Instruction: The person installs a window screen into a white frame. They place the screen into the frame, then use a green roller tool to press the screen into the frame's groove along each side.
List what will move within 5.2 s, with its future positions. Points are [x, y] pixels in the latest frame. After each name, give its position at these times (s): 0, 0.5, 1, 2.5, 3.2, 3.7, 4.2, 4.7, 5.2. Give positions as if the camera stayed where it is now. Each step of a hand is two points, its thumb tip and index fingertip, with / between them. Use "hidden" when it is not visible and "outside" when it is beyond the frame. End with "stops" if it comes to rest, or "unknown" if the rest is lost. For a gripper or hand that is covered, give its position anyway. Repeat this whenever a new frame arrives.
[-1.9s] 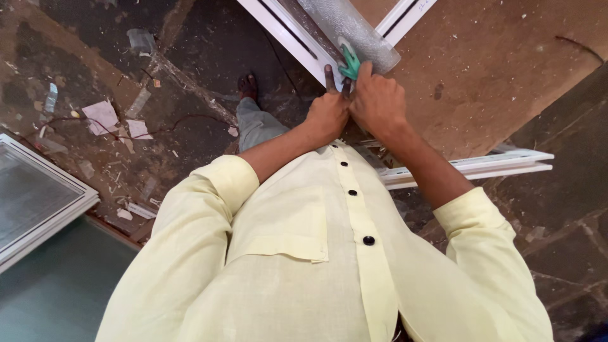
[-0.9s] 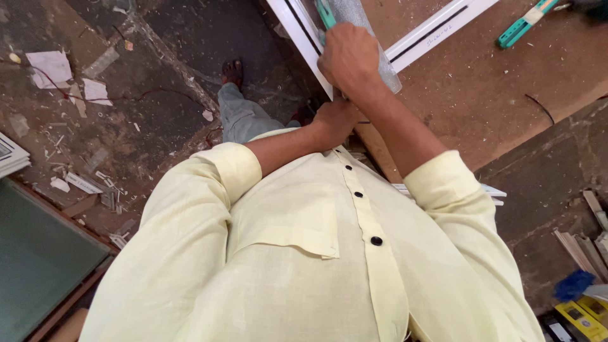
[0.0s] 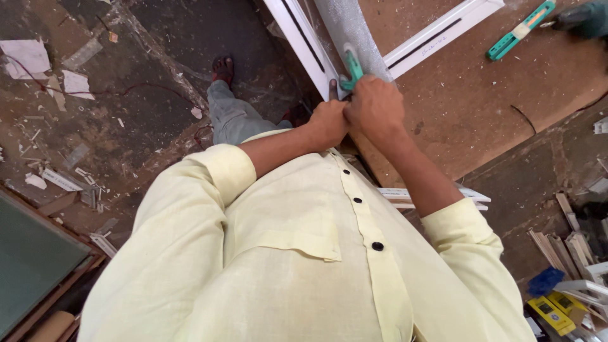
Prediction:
green roller tool: [353, 68] [353, 71] [359, 77] [354, 103] [350, 85] [342, 79] [338, 76] [336, 79] [327, 60]
black rubber spline cord: [346, 96] [348, 70] [352, 31] [339, 81] hidden hidden hidden hidden [314, 53]
roll of grey screen mesh: [346, 27] [346, 27] [365, 39] [361, 54] [356, 36] [340, 12] stops
left hand: [348, 121]/[354, 111] [331, 127]/[336, 119] [363, 53]/[340, 32] [322, 74]/[329, 73] [323, 73]/[330, 72] [322, 75]/[323, 73] [307, 53]/[313, 50] [308, 56]/[315, 54] [306, 48]/[314, 41]
right hand: [356, 103]/[371, 95] [357, 99]/[367, 93] [361, 109]/[372, 100] [355, 128]/[366, 124] [351, 116]/[366, 105] [344, 112]/[361, 103] [341, 110]/[355, 98] [336, 114]/[351, 102] [329, 92]/[342, 81]

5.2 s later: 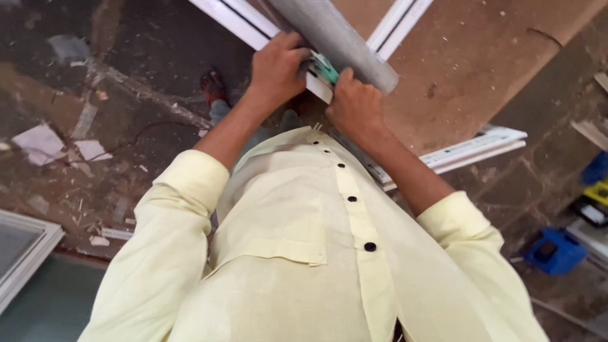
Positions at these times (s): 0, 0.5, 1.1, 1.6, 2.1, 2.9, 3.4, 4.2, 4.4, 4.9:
green roller tool: [326, 69] [340, 79] [344, 77] [345, 87] [338, 87] [316, 55] [339, 74] [373, 101] [381, 106] [351, 88]
black rubber spline cord: [312, 68] [314, 66] [314, 68] [314, 60] [314, 57] [292, 41] [304, 45] [303, 53] [308, 54] [300, 55]
left hand: [302, 66]/[308, 57] [304, 61]/[313, 49] [289, 76]/[300, 58] [293, 55]/[289, 57] [292, 52]/[301, 49] [287, 45]/[293, 43] [288, 32]/[292, 29] [287, 46]/[267, 44] [303, 30]/[274, 36] [284, 37]/[283, 48]
right hand: [337, 98]/[346, 84] [350, 108]/[361, 94] [355, 104]/[364, 97] [353, 110]/[365, 107] [350, 115]/[358, 108] [333, 84]/[338, 76] [352, 97]/[360, 92] [369, 115]/[382, 121] [371, 117]/[380, 124] [350, 100]/[359, 99]

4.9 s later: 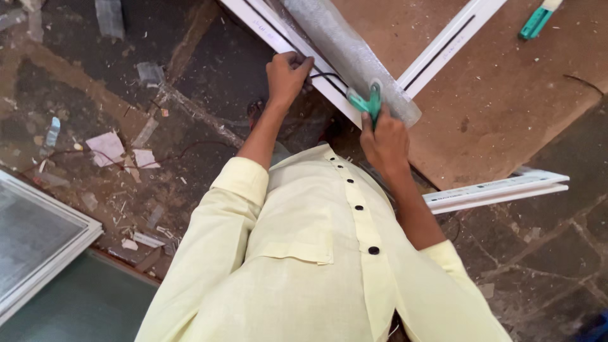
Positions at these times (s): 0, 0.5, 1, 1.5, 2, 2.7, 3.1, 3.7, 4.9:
green roller tool: [369, 104] [352, 77] [354, 73] [350, 72] [348, 74] [349, 73] [338, 67] [322, 42] [296, 11]
black rubber spline cord: [325, 74] [325, 81] [325, 80] [328, 85] [328, 84] [328, 85] [326, 87] [326, 94] [335, 89]
left hand: [311, 58]/[310, 68] [318, 62]/[311, 73] [319, 61]/[311, 72] [322, 62]/[314, 73] [322, 63]/[315, 74] [322, 64]/[314, 76] [322, 64]/[315, 77] [312, 59]/[313, 78] outside
right hand: [366, 114]/[376, 115] [360, 102]/[366, 92] [364, 99]/[372, 90] [361, 99]/[371, 89] [361, 97]/[372, 92] [359, 96]/[372, 89] [353, 97]/[364, 86] [332, 71]/[343, 60] [307, 43]/[318, 36]

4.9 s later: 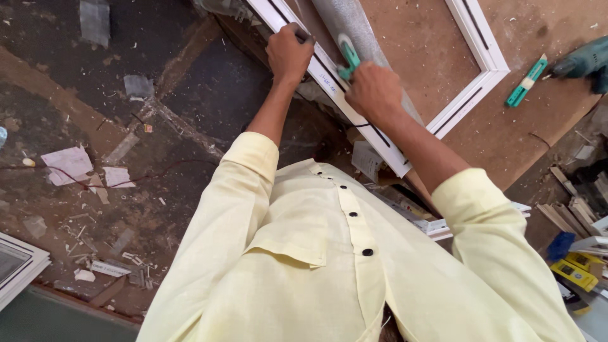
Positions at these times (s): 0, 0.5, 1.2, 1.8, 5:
green roller tool: [350, 59] [342, 46] [329, 26] [329, 22] [365, 49]
black rubber spline cord: [359, 125] [359, 125] [359, 125] [359, 125] [334, 71]
left hand: [312, 37]/[306, 37] [320, 39]/[305, 43] [307, 35]/[293, 33] [316, 48]/[303, 49] [339, 66]/[335, 54]
right hand: [358, 86]/[366, 81] [346, 71]/[355, 65] [341, 55]/[344, 51] [336, 52]/[342, 48] [379, 61]/[383, 64]

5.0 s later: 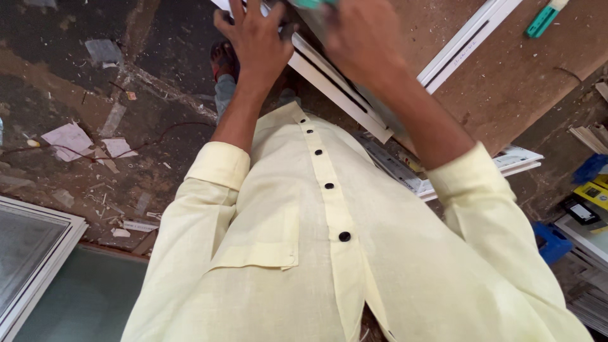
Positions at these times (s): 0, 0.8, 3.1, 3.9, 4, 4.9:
green roller tool: [312, 3] [370, 98] [318, 49] [306, 43] [293, 36] [288, 21]
black rubber spline cord: [288, 30] [273, 10] hidden [243, 26] [238, 26] [245, 22]
left hand: [291, 24]/[282, 10] [267, 7]/outside unknown
right hand: [331, 19]/[340, 21] [378, 119]/[388, 108] [336, 88]/[346, 70] [319, 80]/[331, 59] [311, 73]/[323, 54] [307, 62]/[318, 44]

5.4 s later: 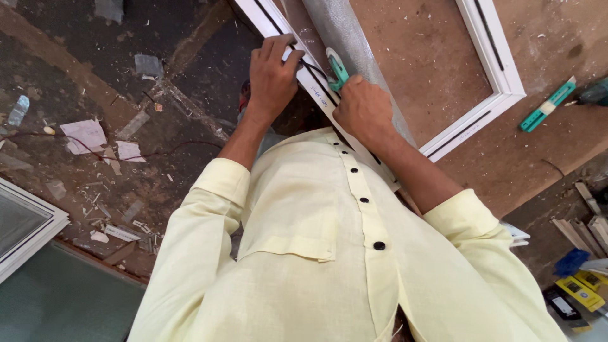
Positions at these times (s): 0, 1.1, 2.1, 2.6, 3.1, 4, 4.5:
green roller tool: [337, 72] [336, 69] [337, 65] [329, 57] [325, 54] [319, 43] [325, 61]
black rubber spline cord: [313, 67] [317, 55] [313, 53] [314, 58] [307, 46] [303, 48] [290, 45]
left hand: [292, 64]/[301, 52] [308, 47]/[310, 39] [305, 49]/[303, 39] [310, 54]/[303, 40] [303, 46]/[299, 27] [298, 46]/[288, 17] [293, 39]/[257, 24]
right hand: [347, 104]/[359, 92] [348, 101]/[357, 91] [347, 99]/[358, 88] [339, 90]/[351, 79] [334, 90]/[346, 79] [328, 79]/[339, 68] [329, 97]/[336, 89]

